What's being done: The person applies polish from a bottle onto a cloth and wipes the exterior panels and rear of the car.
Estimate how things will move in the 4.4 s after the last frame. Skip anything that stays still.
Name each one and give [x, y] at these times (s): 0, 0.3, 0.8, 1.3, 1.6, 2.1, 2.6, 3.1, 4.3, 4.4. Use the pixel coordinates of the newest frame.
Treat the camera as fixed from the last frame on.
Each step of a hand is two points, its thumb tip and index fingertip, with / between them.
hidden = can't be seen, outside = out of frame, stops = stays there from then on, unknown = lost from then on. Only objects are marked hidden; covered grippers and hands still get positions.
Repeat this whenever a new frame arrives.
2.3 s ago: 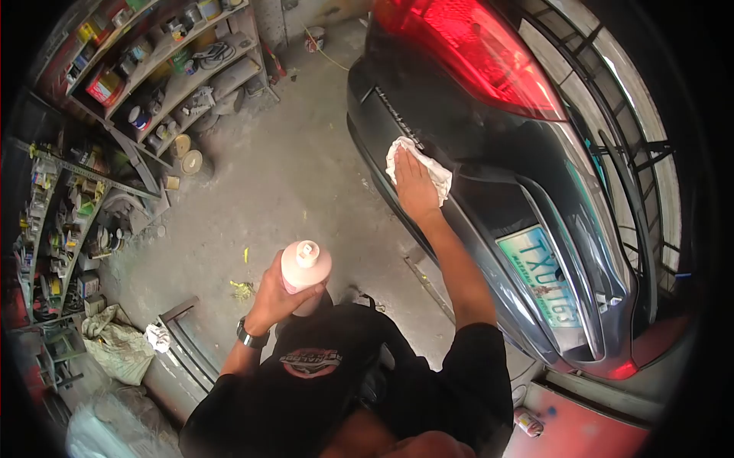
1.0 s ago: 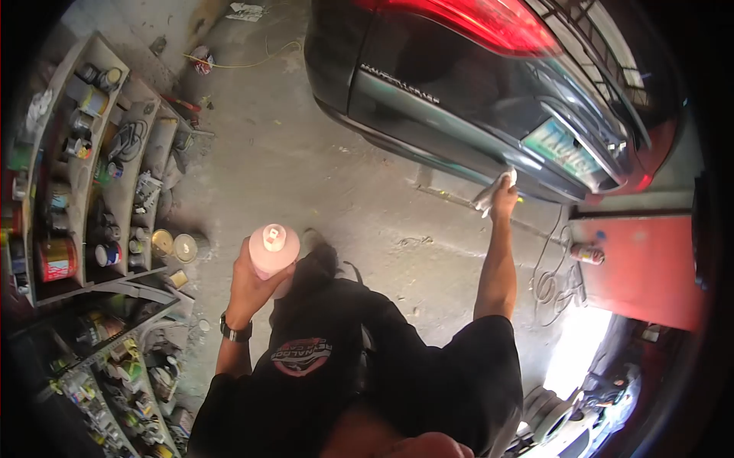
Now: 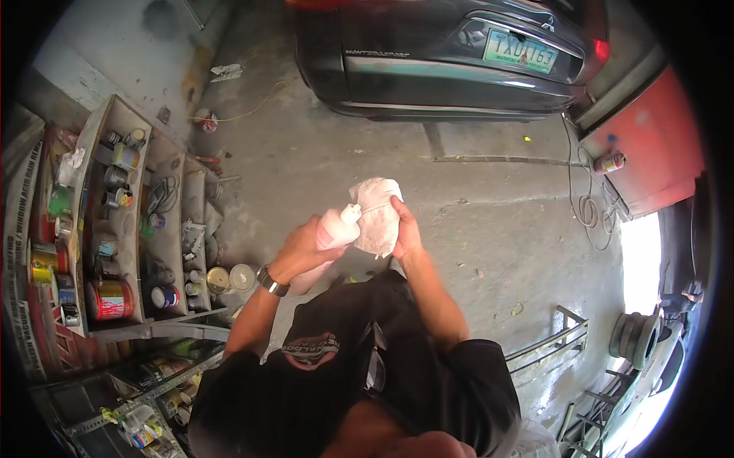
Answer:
pink polish bottle: [326, 242] [292, 256] [284, 196] [325, 131] [331, 127] [299, 109] [249, 134] [250, 119] [261, 102] [263, 100]
white polishing cloth: [376, 215] [337, 238] [343, 202] [375, 144] [380, 132] [393, 55] [403, 41] [414, 26] [431, 17] [387, 17]
left hand: [343, 252]/[327, 225] [303, 268]/[292, 242] [295, 213]/[293, 186] [330, 147]/[331, 120] [339, 141]/[333, 118] [310, 110]/[298, 96] [258, 132]/[249, 121] [257, 119]/[250, 108] [264, 96]/[259, 80] [265, 95]/[262, 80]
right hand: [396, 196]/[373, 191] [353, 216]/[332, 214] [364, 181]/[342, 175] [396, 126]/[372, 122] [398, 115]/[377, 110] [400, 47]/[404, 49] [388, 31]/[415, 41] [394, 17]/[423, 21] outside/[431, 3] [363, 9]/[387, 2]

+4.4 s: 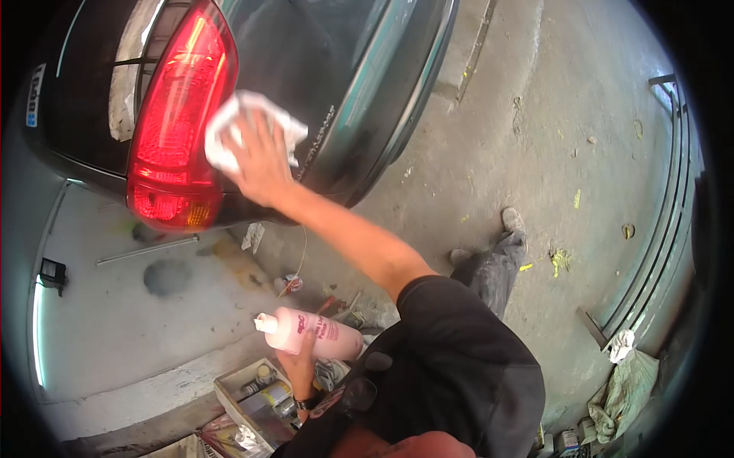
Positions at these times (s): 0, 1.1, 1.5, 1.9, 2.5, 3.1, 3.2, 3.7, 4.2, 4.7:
pink polish bottle: [313, 334] [311, 339] [339, 314] [406, 258] [406, 278] [379, 315] [388, 306] [417, 282] [408, 251] [403, 235]
white polishing cloth: [253, 133] [263, 87] [333, 51] [451, 93] [489, 186] [344, 13] outside [327, 9] [320, 35] [370, 46]
left hand: [310, 332]/[287, 319] [316, 338]/[299, 327] [347, 309]/[326, 299] [410, 259]/[384, 245] [414, 282]/[392, 265] [385, 310]/[359, 304] [395, 302]/[365, 298] [428, 275]/[391, 268] [420, 251]/[393, 243] [416, 234]/[391, 223]
right hand: [230, 164]/[225, 129] [259, 127]/[240, 95] [313, 49]/[326, 26] [468, 67]/[439, 72] [507, 169]/[482, 163] [320, 28]/outside [306, 14]/outside [304, 31]/[308, 3] [303, 63]/[309, 28] [354, 60]/[358, 36]

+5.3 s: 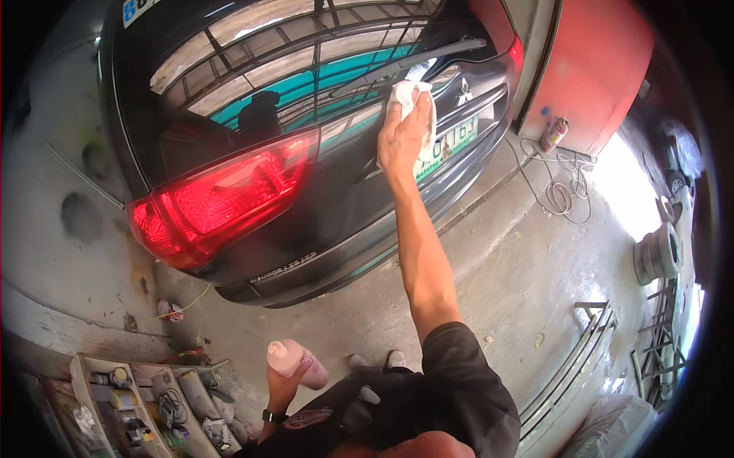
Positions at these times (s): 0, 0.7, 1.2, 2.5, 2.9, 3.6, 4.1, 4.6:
pink polish bottle: [296, 363] [316, 344] [387, 302] [425, 277] [416, 290] [405, 304] [320, 405] [296, 405]
white polishing cloth: [411, 117] [446, 97] [498, 82] [438, 125] [508, 93] [448, 181] [334, 263] [404, 214]
left hand: [308, 365]/[290, 347] [328, 346]/[310, 327] [398, 302]/[378, 290] [435, 282]/[420, 268] [428, 293]/[411, 281] [419, 307]/[400, 296] [334, 403]/[313, 397] [309, 404]/[291, 393]
right hand: [385, 114]/[411, 94] [435, 86]/[450, 70] [499, 69]/[502, 67] [429, 137]/[434, 109] [505, 88]/[511, 83] [431, 188]/[443, 172] [324, 282]/[320, 259] [384, 213]/[410, 203]

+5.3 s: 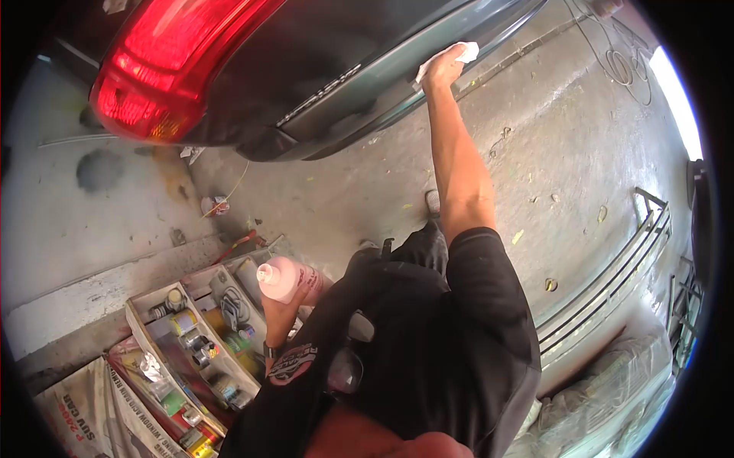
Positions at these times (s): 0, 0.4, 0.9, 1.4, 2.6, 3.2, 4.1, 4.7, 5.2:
pink polish bottle: [291, 282] [247, 305] [246, 296] [243, 297] [245, 295] [295, 243] [458, 140] [526, 102] [533, 73]
white polishing cloth: [446, 63] [372, 112] [320, 144] [320, 143] [341, 153] [441, 73] [494, 103] [545, 90] [550, 51]
left hand: [305, 287]/[285, 267] [258, 308]/[246, 293] [253, 301]/[239, 282] [250, 302]/[232, 281] [254, 299]/[242, 271] [313, 250]/[293, 226] [478, 146]/[462, 113] [548, 110]/[524, 94] [545, 80]/[523, 59]
right hand: [462, 45]/[454, 47] [383, 97]/[385, 97] [342, 133]/[336, 124] [343, 138]/[334, 131] [354, 144]/[344, 138] [445, 60]/[455, 65] [512, 91]/[488, 79] [551, 78]/[531, 69] [562, 48]/[541, 34]

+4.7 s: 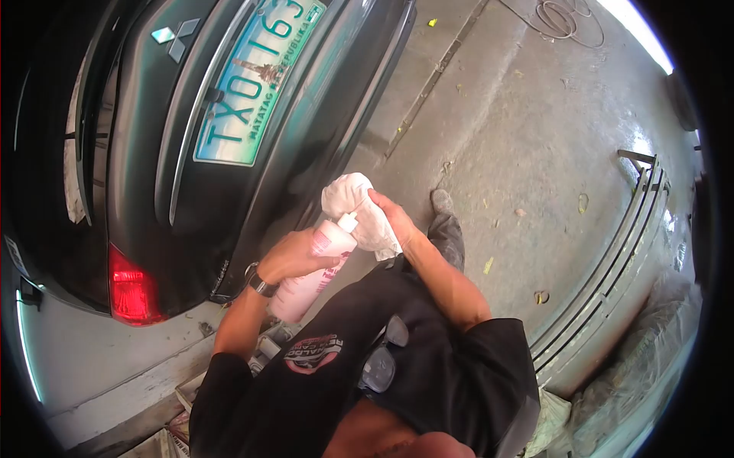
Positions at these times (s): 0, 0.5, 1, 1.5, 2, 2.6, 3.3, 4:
pink polish bottle: [314, 267] [336, 210] [334, 209] [328, 206] [323, 221] [289, 293] [296, 291] [313, 235]
white polishing cloth: [361, 213] [369, 146] outside [395, 29] outside [325, 171] [376, 41] outside
left hand: [338, 262]/[328, 243] [349, 211]/[333, 188] [343, 213]/[324, 194] [336, 211]/[313, 194] [329, 224]/[305, 206] [293, 297]/[266, 280] [276, 274]/[264, 277] [319, 228]/[290, 223]
right hand: [369, 190]/[342, 197] [390, 123]/[360, 123] outside [395, 15]/[399, 14] outside [320, 168]/[334, 154] [369, 27]/[386, 27] outside

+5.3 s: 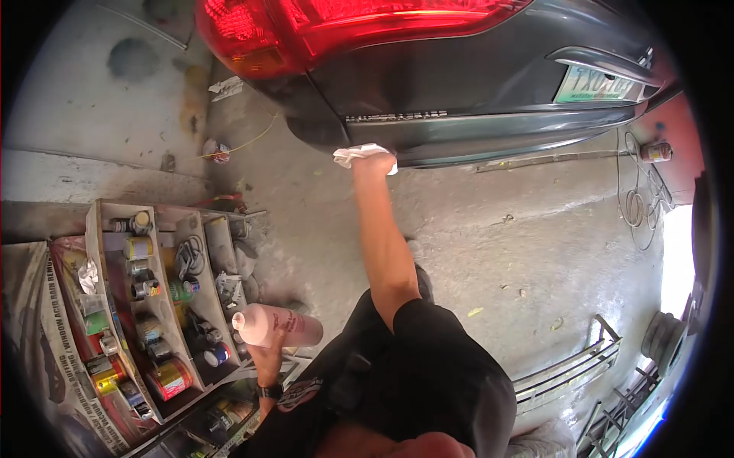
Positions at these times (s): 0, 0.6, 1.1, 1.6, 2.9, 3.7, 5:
pink polish bottle: [276, 326] [268, 308] [247, 281] [248, 266] [250, 297] [216, 264] [190, 251]
white polishing cloth: [366, 158] [399, 146] [303, 128] [279, 86] [335, 154] [276, 110] [278, 125]
left hand: [282, 329]/[258, 314] [277, 311]/[256, 298] [255, 283]/[244, 272] [257, 268]/[245, 259] [256, 295]/[247, 290] [222, 262]/[214, 258] [195, 251]/[189, 245]
right hand: [395, 149]/[382, 136] [377, 152]/[392, 129] [298, 143]/[285, 127] [290, 100]/[256, 89] [330, 161]/[324, 153] [281, 125]/[262, 106] [275, 132]/[270, 110]

